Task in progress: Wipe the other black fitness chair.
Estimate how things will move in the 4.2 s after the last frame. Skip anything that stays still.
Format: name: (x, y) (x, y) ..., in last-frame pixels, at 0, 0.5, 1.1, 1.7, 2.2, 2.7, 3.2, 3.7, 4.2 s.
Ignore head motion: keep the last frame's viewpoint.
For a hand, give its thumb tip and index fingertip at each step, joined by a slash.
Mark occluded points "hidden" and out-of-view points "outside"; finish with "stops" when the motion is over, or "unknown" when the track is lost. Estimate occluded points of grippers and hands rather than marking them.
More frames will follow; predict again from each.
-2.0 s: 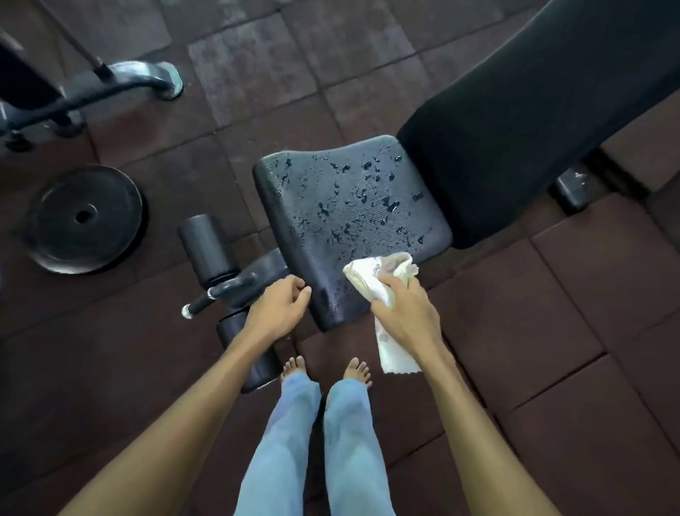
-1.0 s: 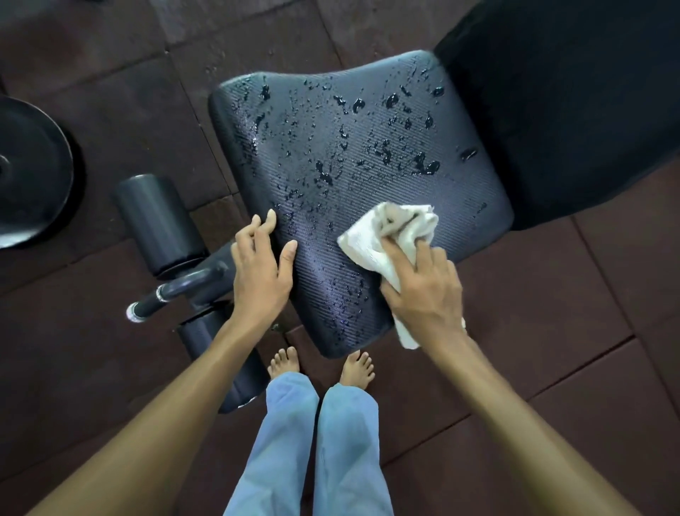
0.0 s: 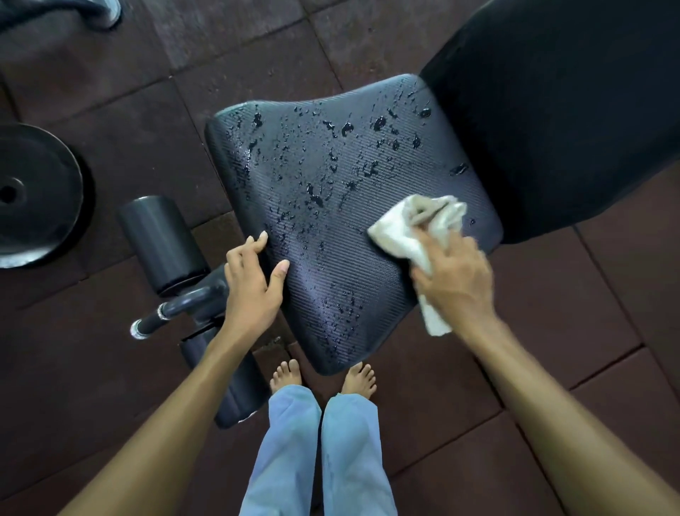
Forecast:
white coffee-print towel: (423, 245) (410, 200) (438, 114) (376, 86) (363, 103) (270, 98) (248, 101) (245, 113) (262, 131)
left hand: (284, 261)/(262, 233) (280, 239)/(251, 212) (270, 216)/(237, 184) (273, 218)/(238, 186) (273, 220)/(238, 188) (269, 231)/(239, 201) (269, 238)/(239, 209) (270, 254)/(246, 229) (279, 276)/(252, 251)
right hand: (418, 263)/(423, 231) (404, 216)/(407, 186) (426, 112)/(448, 89) (360, 94)/(375, 54) (341, 111)/(362, 80) (268, 108)/(266, 65) (250, 114)/(237, 64) (245, 131)/(230, 84) (261, 149)/(252, 110)

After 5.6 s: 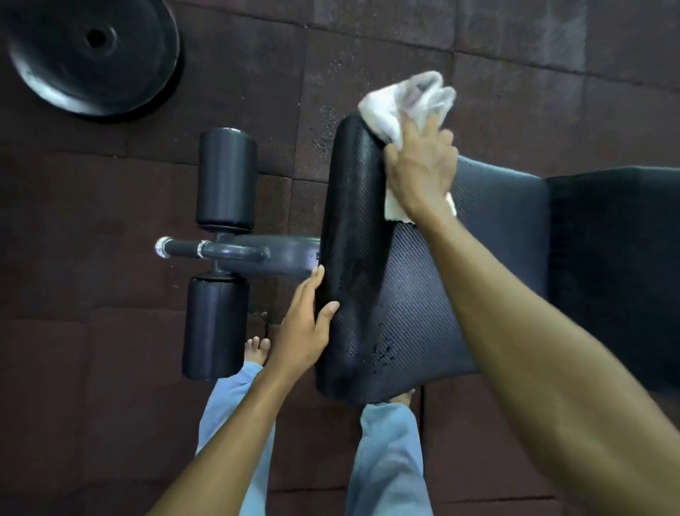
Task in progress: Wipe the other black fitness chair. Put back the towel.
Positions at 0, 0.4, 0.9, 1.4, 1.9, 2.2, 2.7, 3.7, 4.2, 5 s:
white coffee-print towel: (412, 131) (423, 171) (389, 218) (384, 242) (378, 269) (379, 343) (400, 330) (423, 299) (340, 341) hidden
left hand: (333, 301)/(321, 267) (327, 352)/(316, 331) (324, 375)/(313, 356) (327, 391)/(311, 374) (352, 399)/(317, 393) (353, 399)/(318, 392) (352, 396)/(320, 389) (353, 400)/(321, 392) (336, 458)/(330, 441) unknown
right hand: (396, 146)/(409, 111) (422, 186)/(417, 153) (394, 232)/(377, 200) (394, 256)/(366, 231) (393, 281)/(363, 258) (396, 361)/(365, 338) (423, 346)/(388, 329) (428, 316)/(405, 287) (340, 370)/(320, 336) unknown

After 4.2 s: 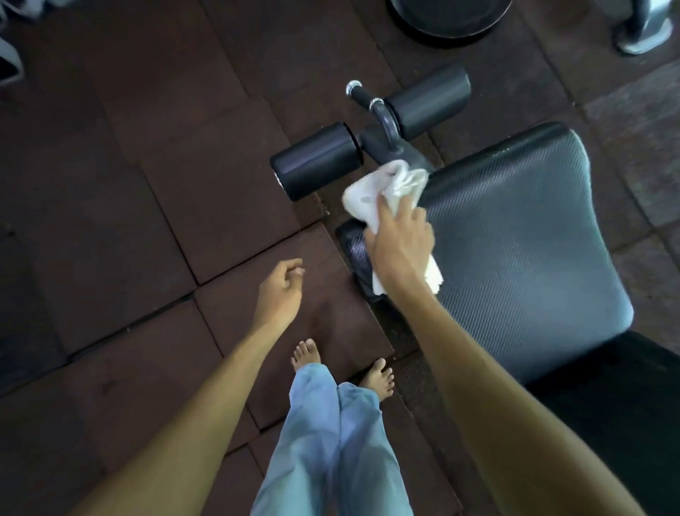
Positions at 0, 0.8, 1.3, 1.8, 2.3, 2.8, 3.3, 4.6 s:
white coffee-print towel: (391, 213) outside hidden outside outside outside outside outside
left hand: (298, 271)/(305, 263) outside unknown
right hand: (370, 227)/(386, 196) outside unknown

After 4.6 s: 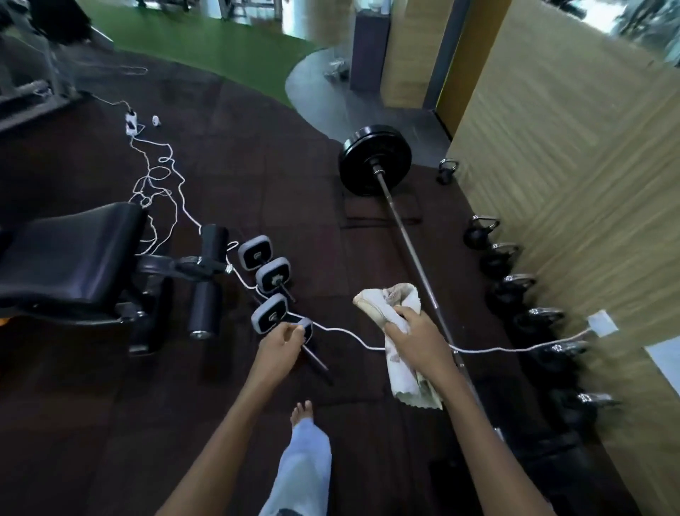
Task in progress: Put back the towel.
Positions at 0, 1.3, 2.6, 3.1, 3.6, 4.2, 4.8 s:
white coffee-print towel: (399, 338) (335, 50) outside outside outside outside outside
left hand: (302, 327)/(307, 336) (298, 46)/(300, 51) outside outside outside outside outside
right hand: (385, 322)/(387, 310) (329, 41)/(330, 44) outside outside outside outside outside

